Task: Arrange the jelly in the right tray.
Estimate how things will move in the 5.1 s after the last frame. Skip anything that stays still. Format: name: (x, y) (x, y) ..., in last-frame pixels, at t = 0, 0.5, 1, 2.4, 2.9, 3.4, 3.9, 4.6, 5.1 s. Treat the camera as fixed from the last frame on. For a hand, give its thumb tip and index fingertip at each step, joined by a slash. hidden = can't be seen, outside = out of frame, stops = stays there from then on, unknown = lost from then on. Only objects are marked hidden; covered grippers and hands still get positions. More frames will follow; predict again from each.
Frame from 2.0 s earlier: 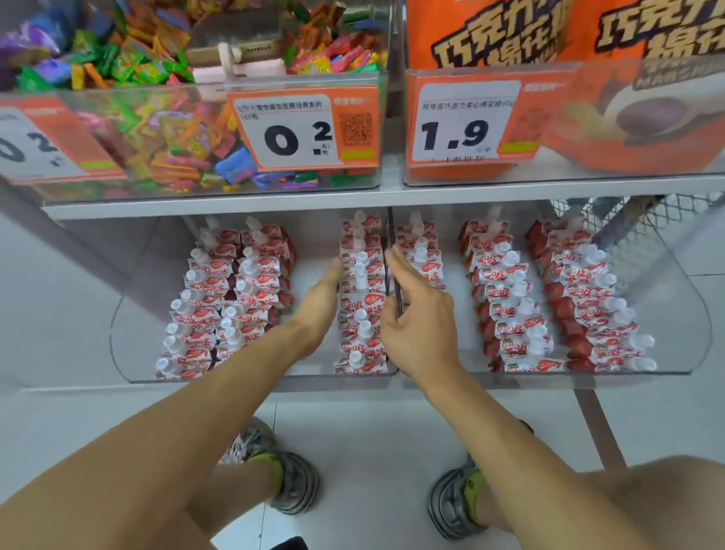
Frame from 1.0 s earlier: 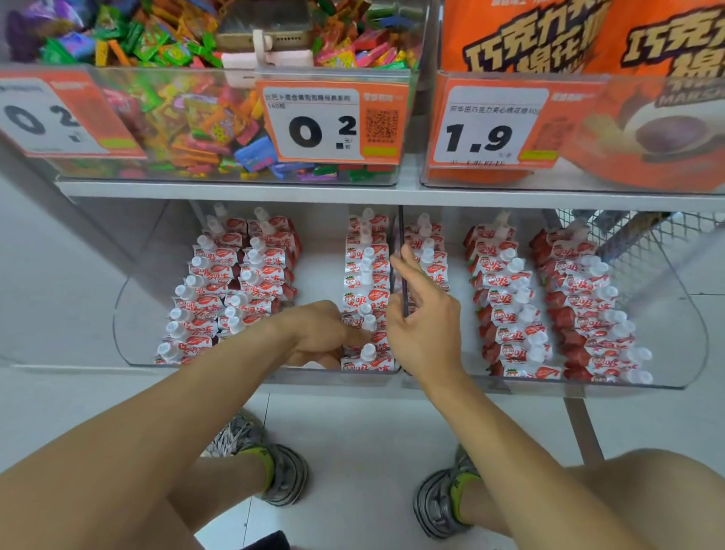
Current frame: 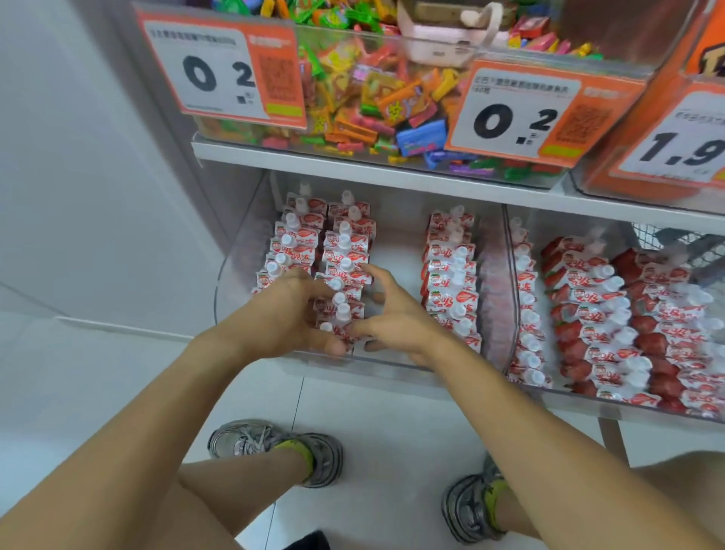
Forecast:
row of red and white jelly pouches: (343, 276) (350, 277) (356, 276) (368, 284) (371, 286) (370, 282) (370, 277) stops
left hand: (349, 354)/(341, 309) (381, 341)/(355, 318) (362, 271)/(340, 270) (370, 208)/(375, 212) (376, 207)/(378, 208) (380, 231)/(372, 234) (381, 262)/(360, 258) (378, 299)/(365, 317) (374, 268)/(345, 275)
right hand: (347, 329)/(360, 261) (369, 324)/(366, 276) (376, 275)/(388, 268) (386, 215)/(392, 204) (386, 217)/(401, 203) (389, 240)/(403, 231) (375, 270)/(400, 257) (376, 325)/(357, 321) (379, 283)/(387, 287)

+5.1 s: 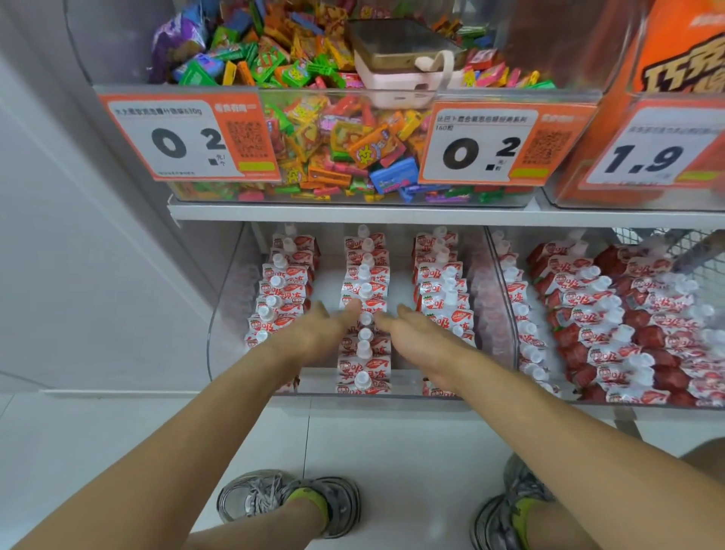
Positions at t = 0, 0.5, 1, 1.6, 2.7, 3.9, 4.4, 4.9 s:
clear plastic tray of jelly pouches: (364, 312) (364, 312) (364, 312) (364, 312) (364, 312) (364, 312) (364, 312) (368, 293)
row of red and white jelly pouches: (365, 308) (365, 309) (366, 310) (366, 313) (363, 298) (363, 298) (363, 298) (370, 286)
row of red and white jelly pouches: (280, 301) (280, 301) (280, 301) (280, 301) (283, 309) (275, 308) (275, 308) (288, 288)
row of red and white jelly pouches: (443, 303) (443, 303) (443, 303) (443, 303) (443, 303) (443, 303) (443, 303) (447, 287)
left hand: (365, 301)/(337, 310) (368, 287)/(372, 309) (367, 277)/(364, 271) (368, 244)/(367, 242) (230, 341)/(237, 301) (266, 364)/(251, 322) (352, 397)/(335, 377) (341, 365)/(326, 365)
right hand: (373, 315)/(381, 317) (376, 291)/(372, 319) (370, 277)/(379, 269) (383, 241)/(389, 241) (276, 254)/(284, 258) (325, 370)/(333, 320) (391, 399)/(385, 376) (394, 359)/(392, 356)

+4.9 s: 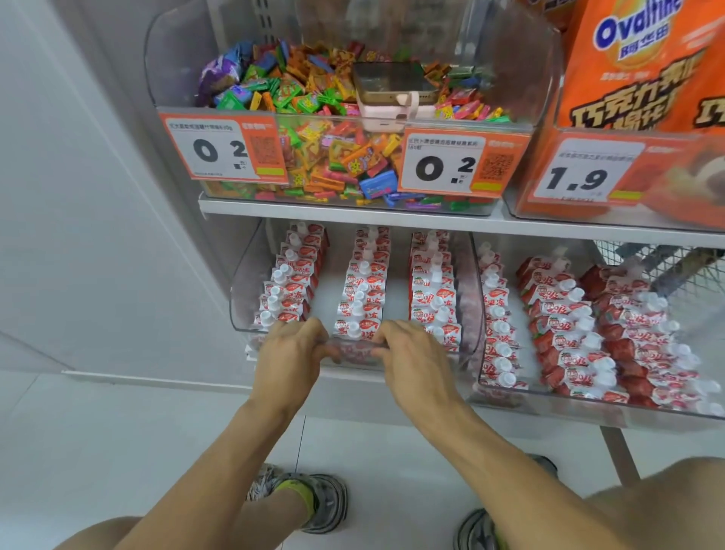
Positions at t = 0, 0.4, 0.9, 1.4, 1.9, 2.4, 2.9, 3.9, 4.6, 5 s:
left hand: (332, 351)/(318, 348) (339, 338)/(326, 331) (360, 341)/(336, 326) (347, 257)/(338, 276) (357, 244)/(359, 255) (354, 232)/(354, 226) (356, 234)/(365, 238) (372, 242)/(359, 249) (363, 258)/(350, 268) (366, 283)/(355, 304)
right hand: (379, 348)/(377, 345) (377, 338)/(388, 317) (365, 331)/(364, 313) (373, 259)/(384, 267) (374, 252)/(369, 262) (377, 241)/(384, 229) (375, 239)/(384, 232) (373, 239)/(370, 250) (368, 261)/(358, 274) (363, 275)/(359, 291)

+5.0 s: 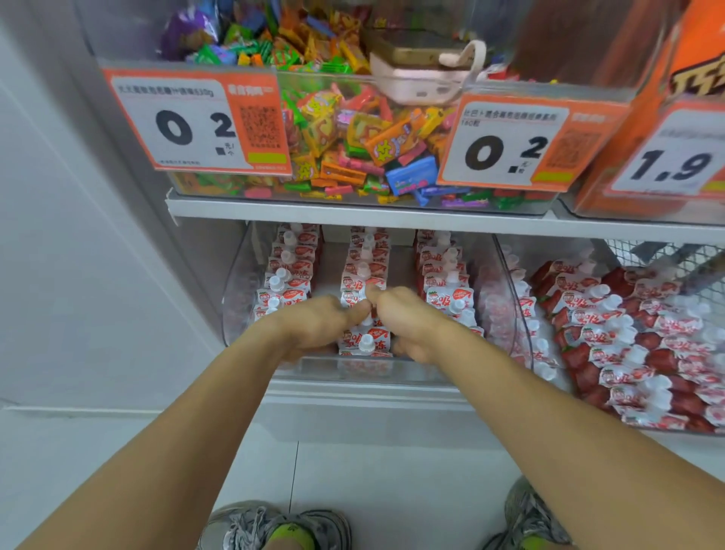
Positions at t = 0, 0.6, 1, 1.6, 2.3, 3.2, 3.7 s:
clear plastic tray of jelly pouches: (617, 335) (617, 335) (617, 335) (617, 335) (617, 335) (572, 316) (563, 307)
left hand: (380, 298)/(360, 320) (381, 301)/(359, 311) (388, 305)/(359, 291) (384, 299)/(356, 289) (368, 370)/(373, 342) (599, 393)/(623, 388) (600, 378)/(604, 367)
right hand: (370, 287)/(364, 304) (366, 287)/(369, 299) (367, 290)/(368, 294) (371, 283)/(382, 288) (440, 378)/(430, 348) (701, 388)/(699, 383) (674, 377)/(669, 372)

